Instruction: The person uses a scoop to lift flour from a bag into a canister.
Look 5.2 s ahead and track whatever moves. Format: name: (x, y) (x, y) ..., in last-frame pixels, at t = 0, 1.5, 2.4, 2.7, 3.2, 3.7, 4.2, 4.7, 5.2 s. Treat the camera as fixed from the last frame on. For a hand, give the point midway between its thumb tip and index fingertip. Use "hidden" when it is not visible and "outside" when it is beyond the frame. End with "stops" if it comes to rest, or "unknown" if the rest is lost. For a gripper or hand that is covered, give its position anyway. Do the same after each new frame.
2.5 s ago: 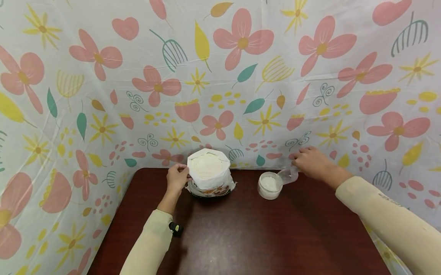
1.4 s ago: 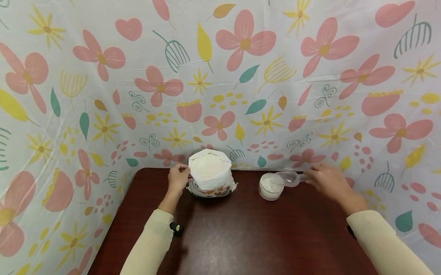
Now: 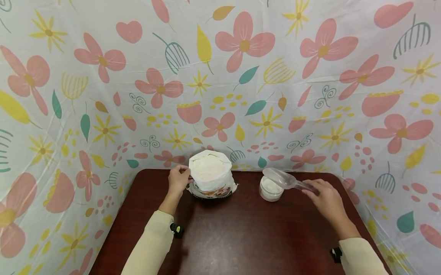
clear plastic scoop: (288, 181) (250, 152) (234, 150) (232, 151) (231, 152) (229, 153) (226, 155) (223, 157) (221, 159)
right hand: (310, 188) (271, 150) (252, 146) (248, 145) (246, 141) (244, 143) (240, 149) (239, 151) (235, 152)

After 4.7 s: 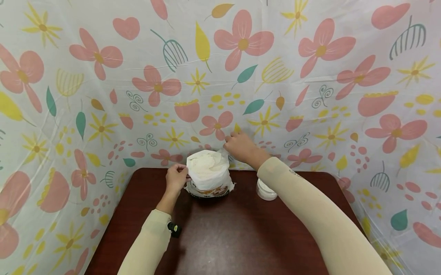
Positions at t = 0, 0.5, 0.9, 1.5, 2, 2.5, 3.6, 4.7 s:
clear plastic scoop: (221, 156) (219, 158) (218, 159) (217, 159) (218, 157) (221, 158) (223, 162) (231, 161)
right hand: (237, 150) (233, 151) (231, 153) (231, 154) (235, 155) (239, 158) (243, 165) (253, 166)

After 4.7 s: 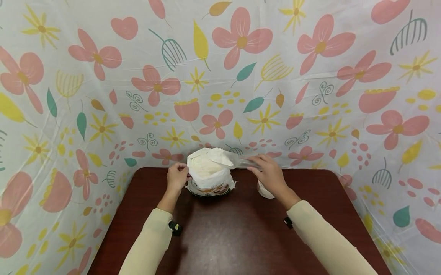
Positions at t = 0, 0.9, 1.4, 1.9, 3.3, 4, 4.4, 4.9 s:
clear plastic scoop: (232, 160) (268, 164) (283, 170) (289, 176) (286, 178) (285, 175) stops
right hand: (254, 165) (294, 173) (308, 176) (314, 178) (303, 174) (302, 170) (301, 167) (302, 163)

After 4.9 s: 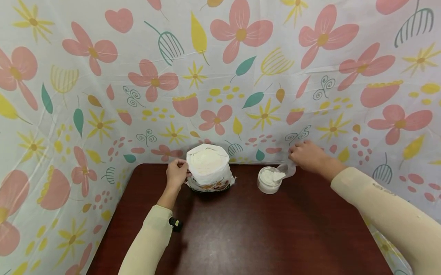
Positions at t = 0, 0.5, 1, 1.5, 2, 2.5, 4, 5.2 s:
clear plastic scoop: (286, 170) (286, 167) (284, 163) (287, 166) (287, 168) (288, 172) (256, 147) (238, 148)
right hand: (302, 160) (302, 156) (299, 157) (307, 163) (312, 173) (312, 180) (284, 149) (259, 143)

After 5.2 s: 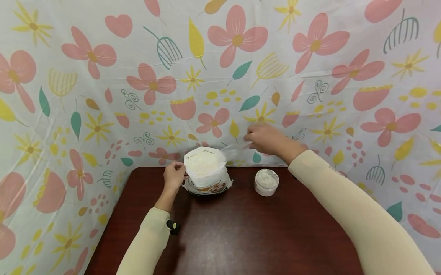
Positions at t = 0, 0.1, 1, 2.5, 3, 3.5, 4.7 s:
clear plastic scoop: (235, 150) (233, 150) (227, 152) (220, 157) (217, 161) (215, 162) (221, 156)
right hand: (256, 145) (255, 145) (243, 142) (234, 155) (232, 160) (231, 162) (241, 156)

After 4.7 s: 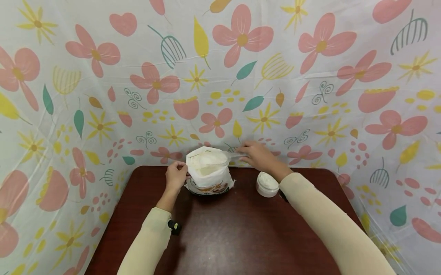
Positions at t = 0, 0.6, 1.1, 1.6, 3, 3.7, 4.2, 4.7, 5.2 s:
clear plastic scoop: (223, 157) (223, 158) (227, 157) (237, 157) (285, 175) (285, 177) (282, 175) (283, 173) (287, 171)
right hand: (244, 157) (245, 160) (249, 159) (262, 161) (309, 177) (305, 174) (300, 171) (300, 166) (304, 161)

